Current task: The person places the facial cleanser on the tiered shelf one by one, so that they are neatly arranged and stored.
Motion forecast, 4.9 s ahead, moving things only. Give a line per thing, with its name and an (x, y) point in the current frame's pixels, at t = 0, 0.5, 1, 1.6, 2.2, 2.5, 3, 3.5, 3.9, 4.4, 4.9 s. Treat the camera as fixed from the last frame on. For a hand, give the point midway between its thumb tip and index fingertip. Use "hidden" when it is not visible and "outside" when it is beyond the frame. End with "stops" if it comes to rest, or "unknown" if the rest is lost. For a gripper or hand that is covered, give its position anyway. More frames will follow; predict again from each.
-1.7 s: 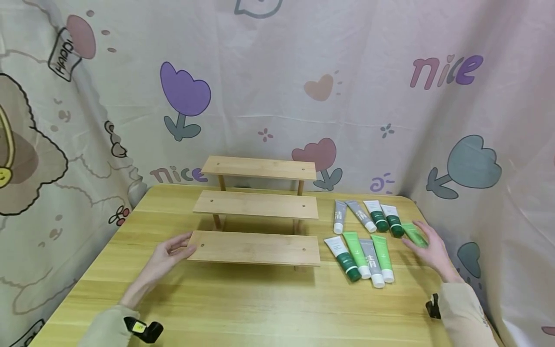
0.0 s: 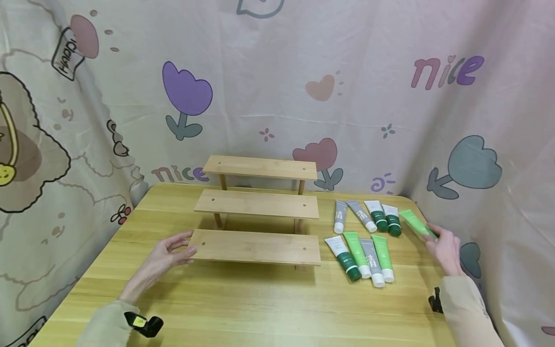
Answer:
light green cleanser tube: (418, 227) (397, 201) (375, 183) (355, 166) (329, 153) (316, 149) (294, 145) (273, 138) (259, 139) (244, 139) (237, 141)
right hand: (427, 231) (406, 207) (383, 189) (359, 173) (329, 162) (314, 156) (292, 151) (269, 145) (253, 144) (236, 145) (229, 147)

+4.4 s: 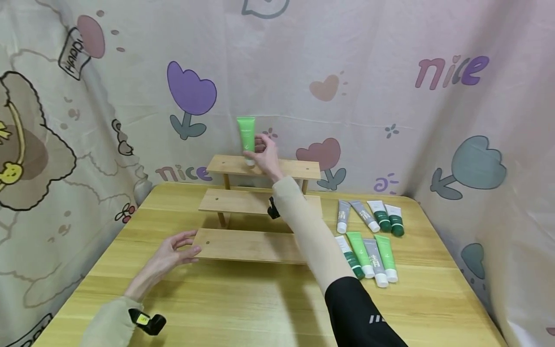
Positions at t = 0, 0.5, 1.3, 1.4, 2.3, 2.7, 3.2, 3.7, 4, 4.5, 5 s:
right hand: (240, 144) (233, 146) (231, 147) (231, 147) (260, 151) (304, 173) (346, 212) (374, 238) (381, 247) (382, 252) (389, 254)

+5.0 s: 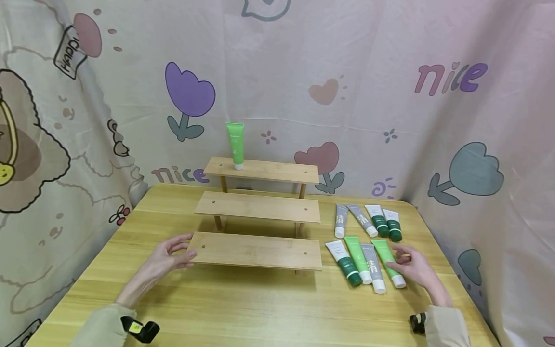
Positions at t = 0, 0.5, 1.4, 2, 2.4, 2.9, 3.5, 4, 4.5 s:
light green cleanser tube: (388, 263) (392, 263) (393, 263) (394, 262) (395, 261) (398, 258) (397, 249) (390, 233) (378, 216)
right hand: (386, 259) (392, 259) (394, 261) (394, 262) (395, 262) (399, 261) (397, 253) (388, 238) (375, 221)

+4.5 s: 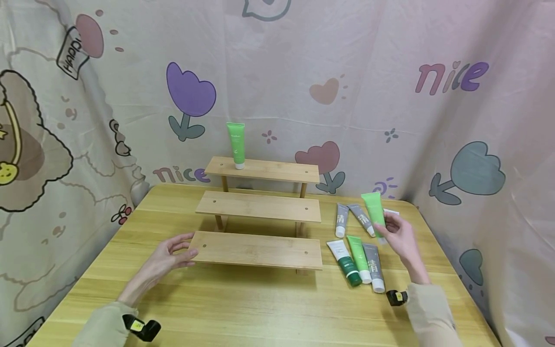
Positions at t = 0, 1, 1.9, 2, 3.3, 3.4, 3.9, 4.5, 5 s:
light green cleanser tube: (376, 215) (343, 187) (320, 165) (317, 163) (287, 147) (284, 147) (276, 145) (270, 144) (269, 146)
right hand: (375, 221) (340, 192) (315, 170) (312, 168) (280, 151) (278, 150) (269, 149) (262, 147) (262, 149)

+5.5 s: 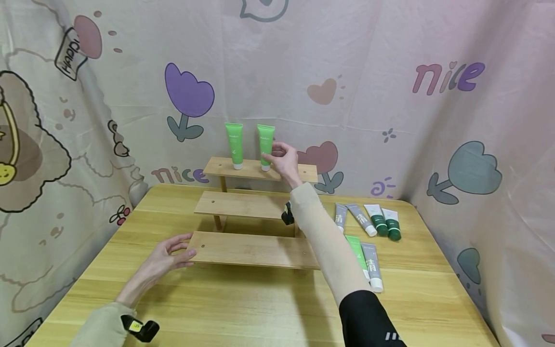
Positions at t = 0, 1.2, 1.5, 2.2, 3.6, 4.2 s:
right hand: (259, 150) (280, 164) (306, 199) (363, 251) (378, 263) (382, 263)

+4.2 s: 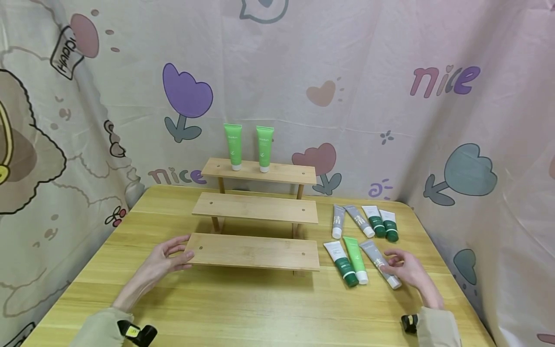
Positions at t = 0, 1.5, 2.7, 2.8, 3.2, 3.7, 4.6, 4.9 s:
gray cleanser tube: (381, 264) (380, 258) (370, 233) (370, 230) (362, 218) (349, 204) (328, 170) (322, 162)
right hand: (381, 264) (381, 263) (370, 240) (368, 236) (360, 225) (346, 209) (322, 176) (316, 168)

